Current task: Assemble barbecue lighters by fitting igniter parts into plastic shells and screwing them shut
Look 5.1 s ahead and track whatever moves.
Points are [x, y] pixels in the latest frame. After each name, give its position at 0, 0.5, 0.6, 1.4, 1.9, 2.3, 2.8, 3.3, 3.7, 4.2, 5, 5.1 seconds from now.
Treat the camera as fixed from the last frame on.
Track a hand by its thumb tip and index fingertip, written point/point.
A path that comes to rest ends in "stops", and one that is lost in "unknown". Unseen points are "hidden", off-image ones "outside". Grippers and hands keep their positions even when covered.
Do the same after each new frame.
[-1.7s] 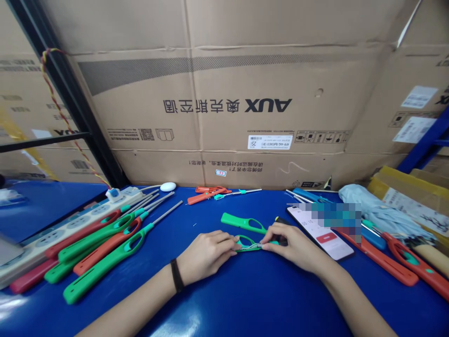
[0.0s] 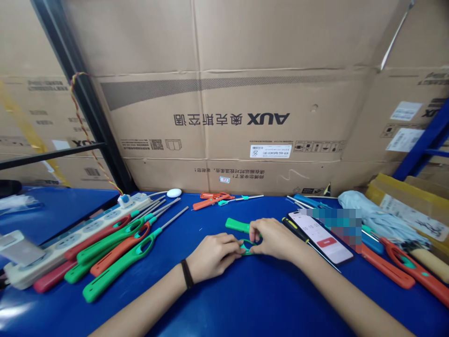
left hand: [240, 254]/[244, 256] [241, 254]/[244, 255] [241, 255]/[245, 254] [239, 259]/[247, 256] [238, 259]/[248, 256] [238, 261]/[247, 257] [237, 261]/[248, 256] [237, 260]/[246, 256] [237, 262]/[248, 257] [237, 258]/[247, 251] [240, 263]/[248, 241] [240, 260]/[245, 234]
right hand: [253, 248]/[252, 243] [254, 249]/[252, 254] [259, 253]/[254, 256] [257, 259]/[250, 257] [258, 257]/[251, 257] [258, 257]/[251, 258] [260, 257]/[252, 257] [260, 260]/[259, 266] [258, 232]/[254, 234] [247, 237]/[251, 230] [245, 235]/[247, 228] [246, 236]/[246, 228]

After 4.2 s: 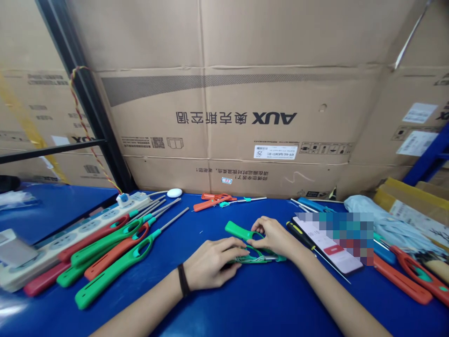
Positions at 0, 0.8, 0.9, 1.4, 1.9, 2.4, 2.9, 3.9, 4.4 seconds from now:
green lighter body with metal nozzle: [255, 256] [254, 256] [250, 258] [250, 258] [250, 258] [250, 258] [250, 258] [244, 261] [243, 261]
green plastic shell half: [244, 233] [242, 231] [242, 230] [242, 226] [234, 208] [236, 243] [236, 255] [234, 258] [234, 259]
left hand: [239, 263]/[250, 256] [243, 269]/[251, 246] [242, 266]/[248, 239] [227, 231]/[233, 229] [221, 226]/[230, 215] [235, 260]/[235, 237] [233, 276]/[231, 251] [229, 274]/[226, 256] [229, 271]/[222, 259]
right hand: [249, 241]/[253, 234] [247, 238]/[249, 231] [248, 239]/[249, 232] [244, 233]/[242, 220] [237, 215]/[233, 209] [243, 246]/[236, 226] [249, 268]/[240, 243] [249, 265]/[240, 251] [248, 266]/[238, 253]

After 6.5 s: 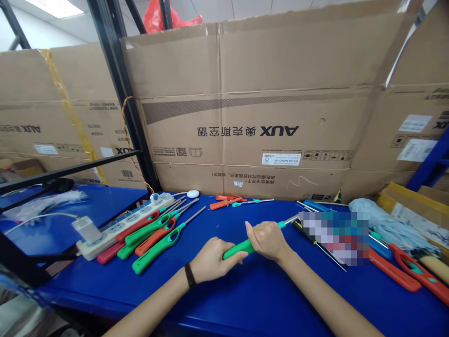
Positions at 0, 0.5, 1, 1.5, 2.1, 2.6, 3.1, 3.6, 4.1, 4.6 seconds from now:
green lighter body with metal nozzle: [251, 243] [263, 235] [264, 238] [264, 234] [255, 220] [246, 221] [247, 229] [248, 222] [243, 221] [241, 223]
green plastic shell half: [241, 248] [254, 246] [256, 248] [257, 246] [247, 230] [238, 234] [238, 248] [240, 234] [237, 233] [236, 242]
left hand: [245, 253]/[239, 266] [255, 254]/[245, 257] [257, 256]/[250, 255] [255, 254]/[249, 256] [257, 221]/[259, 224] [251, 218]/[249, 219] [250, 217]/[249, 229] [256, 223]/[255, 235] [254, 222]/[252, 227] [254, 222]/[254, 232]
right hand: [245, 223]/[255, 238] [276, 202]/[271, 214] [260, 204]/[255, 200] [269, 208]/[261, 217] [266, 198]/[261, 199] [248, 209]/[244, 205] [248, 209]/[241, 211] [252, 207]/[246, 207] [249, 211]/[243, 210] [248, 212]/[242, 213]

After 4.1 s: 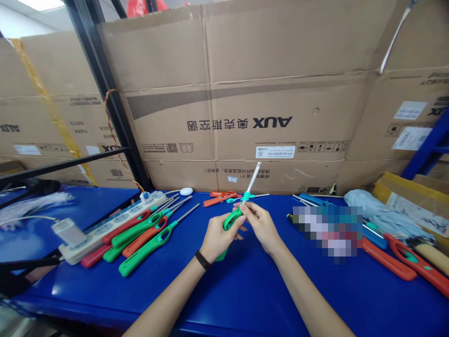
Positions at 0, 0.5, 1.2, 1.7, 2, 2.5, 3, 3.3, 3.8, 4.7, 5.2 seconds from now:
green lighter body with metal nozzle: [235, 216] [233, 218] [242, 222] [239, 219] [242, 220] [238, 224] [233, 226] [231, 226] [230, 225] [230, 217] [230, 216]
green plastic shell half: [229, 229] [228, 239] [235, 228] [233, 224] [236, 225] [233, 230] [227, 232] [224, 232] [221, 230] [223, 223] [223, 221]
left hand: [246, 217]/[245, 222] [246, 218]/[247, 228] [248, 225]/[248, 217] [245, 221]/[246, 218] [249, 224]/[248, 217] [249, 230]/[238, 229] [247, 232]/[244, 223] [246, 234]/[241, 231] [240, 229]/[244, 239] [239, 218]/[245, 215] [241, 217]/[242, 215]
right hand: [241, 205]/[235, 206] [239, 207]/[234, 209] [259, 194]/[255, 194] [254, 196]/[254, 196] [259, 193]/[258, 193] [270, 190]/[269, 190] [267, 191]/[266, 189] [268, 191]/[262, 186] [267, 192]/[259, 182] [241, 210]/[237, 201] [239, 207]/[238, 207]

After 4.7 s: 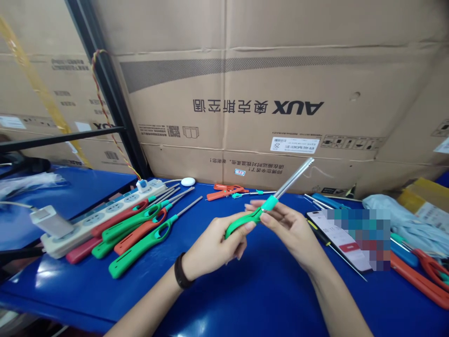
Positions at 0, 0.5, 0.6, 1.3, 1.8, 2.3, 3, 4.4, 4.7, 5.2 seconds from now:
green lighter body with metal nozzle: [244, 221] [244, 221] [245, 221] [244, 226] [245, 226] [251, 221] [267, 219] hidden hidden [255, 243]
green plastic shell half: [234, 227] [235, 226] [236, 227] [231, 242] [233, 245] [240, 239] [252, 221] hidden hidden [243, 255]
left hand: [255, 224]/[260, 218] [257, 223]/[257, 218] [257, 222]/[258, 217] [249, 230]/[250, 252] [251, 224]/[251, 248] [257, 220]/[251, 241] [220, 224]/[218, 207] [218, 211]/[214, 216] [222, 221]/[220, 224] [228, 228]/[225, 232]
right hand: [260, 216]/[253, 202] [258, 211]/[254, 210] [259, 210]/[254, 208] [280, 193]/[270, 184] [264, 200]/[253, 200] [265, 198]/[254, 201] [277, 199]/[272, 200] unknown

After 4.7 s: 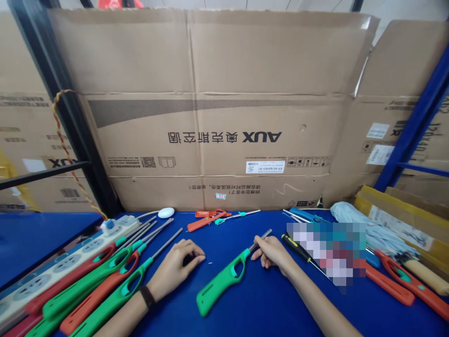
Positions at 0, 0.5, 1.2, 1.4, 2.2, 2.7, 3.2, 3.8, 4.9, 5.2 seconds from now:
green lighter body with metal nozzle: hidden [242, 277] [242, 276] [242, 276] [241, 278] [242, 279] [248, 273] [261, 254] stops
green plastic shell half: hidden [230, 295] [228, 294] [228, 294] [228, 296] [229, 297] [234, 285] [249, 263] stops
black and yellow screwdriver: [306, 256] [306, 256] [290, 240] [287, 239] [289, 248] [291, 249] [292, 252] [296, 243] [302, 249] [305, 250]
small silver screw: [210, 263] [210, 263] [210, 263] [210, 263] [210, 263] [210, 263] [210, 263] [210, 263] [253, 271] [257, 273]
left hand: [205, 256]/[204, 260] [212, 263]/[209, 269] [205, 256]/[213, 258] [207, 257]/[212, 261] [216, 307]/[213, 316] [213, 317]/[216, 321] [222, 325]/[227, 298] [229, 316]/[221, 279] [237, 265]/[235, 267] [239, 269]/[238, 273]

